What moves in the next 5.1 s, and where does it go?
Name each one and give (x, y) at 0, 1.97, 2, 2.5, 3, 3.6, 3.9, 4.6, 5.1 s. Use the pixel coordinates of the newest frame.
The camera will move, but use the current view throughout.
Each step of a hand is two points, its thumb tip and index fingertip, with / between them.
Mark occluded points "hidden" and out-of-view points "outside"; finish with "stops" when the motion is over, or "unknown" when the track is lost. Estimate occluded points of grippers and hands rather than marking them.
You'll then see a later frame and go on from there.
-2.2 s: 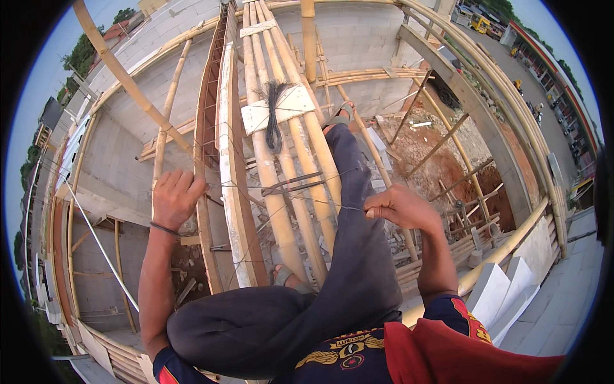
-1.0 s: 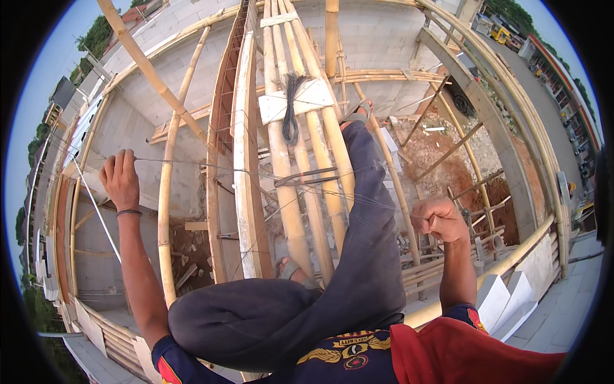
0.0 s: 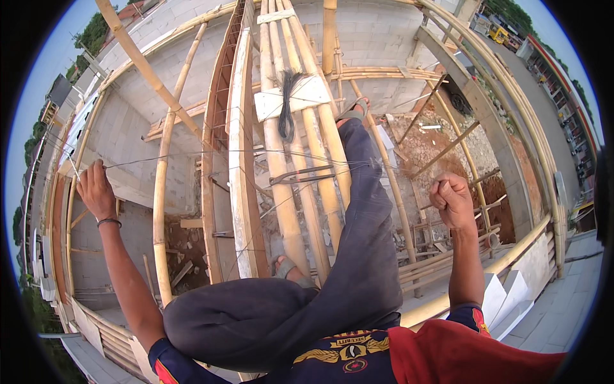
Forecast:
thin dark tie wire: (271, 151) (276, 169) (276, 186) (278, 192) (290, 186) (310, 154) stops
left hand: (100, 167)/(98, 160) (116, 182)/(107, 186) (118, 183)/(109, 186) (153, 206)/(148, 214) (195, 241)/(191, 238) (278, 137)/(274, 137) (289, 125)/(284, 125) (303, 115)/(299, 115) (284, 143)/(284, 139)
right hand: (438, 189)/(429, 196) (425, 179)/(425, 187) (413, 190)/(417, 195) (402, 166)/(406, 170) (375, 174)/(375, 168) (314, 159)/(315, 153) (310, 160)/(310, 154) (290, 173)/(295, 165) (297, 169)/(300, 166)

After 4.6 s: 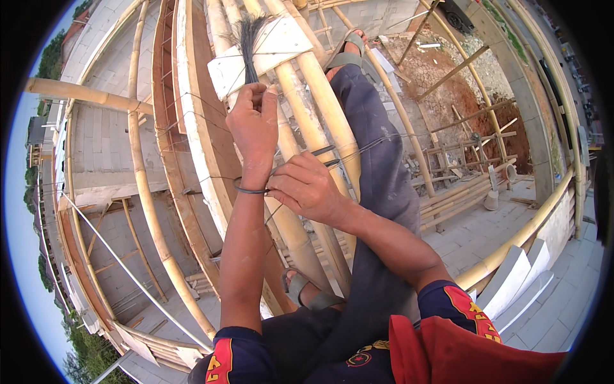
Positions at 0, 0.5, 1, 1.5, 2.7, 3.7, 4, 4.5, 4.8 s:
thin dark tie wire: hidden hidden hidden hidden hidden hidden (244, 88) (227, 144) (222, 181)
left hand: (270, 92)/(264, 91) (260, 121)/(258, 116) (248, 120)/(251, 114) (257, 120)/(254, 115) (252, 111)/(250, 112) (239, 113)/(238, 110) (244, 120)/(241, 116) (152, 275)/(155, 263) (122, 310)/(128, 302)
right hand: (271, 195)/(275, 185) (282, 170)/(286, 165) (285, 172)/(288, 168) (286, 172)/(289, 168) (285, 174)/(287, 170) (263, 132)/(265, 113) (258, 122)/(257, 111) (256, 120)/(258, 108) (287, 119)/(294, 114)

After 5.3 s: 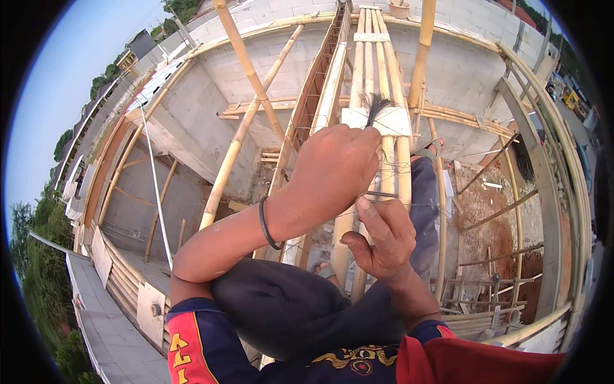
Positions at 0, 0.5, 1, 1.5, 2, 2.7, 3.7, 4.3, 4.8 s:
thin dark tie wire: (372, 182) (349, 224) (348, 223) (364, 168) (358, 166) (327, 179) (334, 219) (364, 186) (368, 193)
left hand: (370, 154)/(369, 148) (353, 158)/(352, 158) (351, 176)/(349, 179) (349, 164)/(352, 163) (310, 155)/(306, 161) (259, 165)/(249, 170) (356, 199)/(358, 206) (359, 193)/(361, 193) (359, 192)/(360, 194)
right hand: (342, 233)/(358, 198) (286, 265)/(268, 251) (285, 269)/(268, 254) (368, 181)/(374, 163) (394, 177)/(400, 170) (401, 199)/(398, 197) (298, 256)/(297, 252) (371, 186)/(367, 185) (376, 191)/(373, 190)

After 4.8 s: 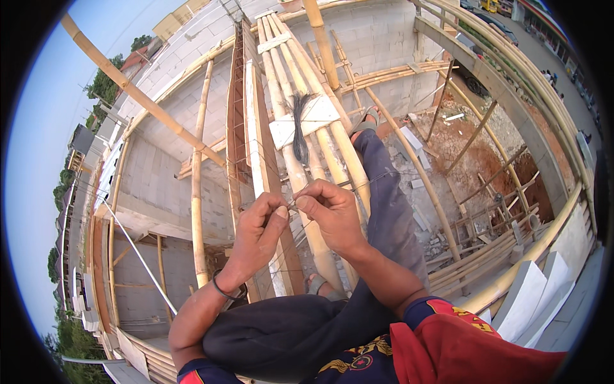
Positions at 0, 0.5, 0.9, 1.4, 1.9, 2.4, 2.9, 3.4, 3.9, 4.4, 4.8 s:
left hand: (283, 208)/(286, 209) (284, 213)/(286, 214) (279, 208)/(282, 206) (273, 211)/(275, 208) (272, 215)/(275, 211) (271, 215)/(272, 212) (274, 217)/(278, 210) (276, 218)/(282, 211) (279, 219)/(282, 212) (280, 219)/(285, 211) (280, 223)/(287, 214)
right hand: (296, 200)/(294, 200) (300, 200)/(301, 201) (298, 204)/(302, 204) (293, 204)/(301, 199) (296, 212)/(296, 202) (301, 220)/(296, 210) (292, 219)/(298, 206) (296, 216)/(303, 206) (301, 218)/(308, 210) (301, 215)/(313, 201) (306, 222)/(309, 211)

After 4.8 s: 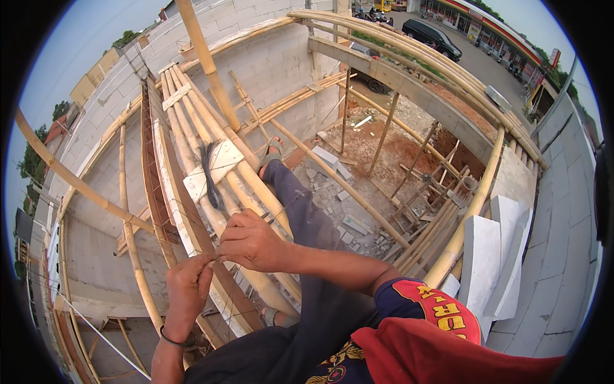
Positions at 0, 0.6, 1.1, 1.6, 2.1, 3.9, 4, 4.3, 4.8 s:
thin dark tie wire: (216, 258) (218, 257) (219, 257) (219, 248) (218, 252) (213, 262) (213, 262) (216, 248) (211, 237)
left hand: (206, 267)/(209, 258) (204, 265)/(203, 264) (204, 261)/(193, 274) (197, 264)/(196, 264) (195, 265)/(195, 268) (181, 265)/(176, 258) (180, 266)/(176, 257) (187, 273)/(184, 263) (174, 264)/(171, 255)
right hand: (227, 261)/(226, 250) (239, 251)/(238, 247) (237, 252)/(236, 247) (252, 231)/(244, 227) (246, 241)/(244, 237) (251, 259)/(254, 255) (251, 262)/(255, 257) (241, 231)/(248, 232) (246, 218)/(250, 218)

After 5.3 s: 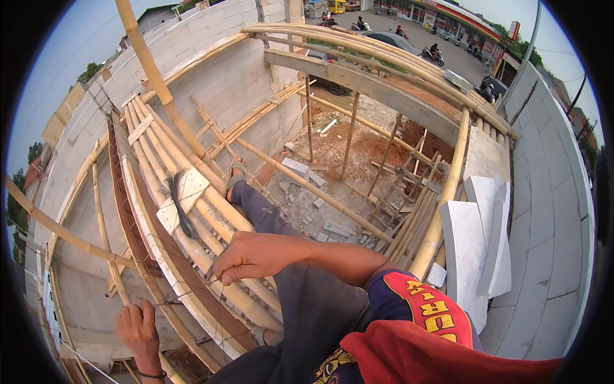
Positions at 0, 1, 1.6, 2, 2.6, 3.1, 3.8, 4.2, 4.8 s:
thin dark tie wire: (182, 295) (192, 276) (191, 273) (193, 301) (195, 304) (189, 272) (186, 278) (177, 265) (183, 272)
left hand: (147, 308)/(142, 302) (163, 313)/(155, 315) (165, 311)/(155, 318) (150, 312)/(145, 318) (147, 311)/(139, 316) (153, 307)/(146, 310) (148, 304)/(143, 306) (142, 301)/(142, 304) (154, 304)/(149, 312)
right hand: (225, 284)/(227, 277) (237, 242)/(232, 239) (225, 241)/(229, 237) (241, 285)/(245, 284) (245, 288)/(248, 283) (224, 240)/(230, 236) (222, 259)/(224, 248) (219, 243)/(220, 236) (223, 248)/(224, 242)

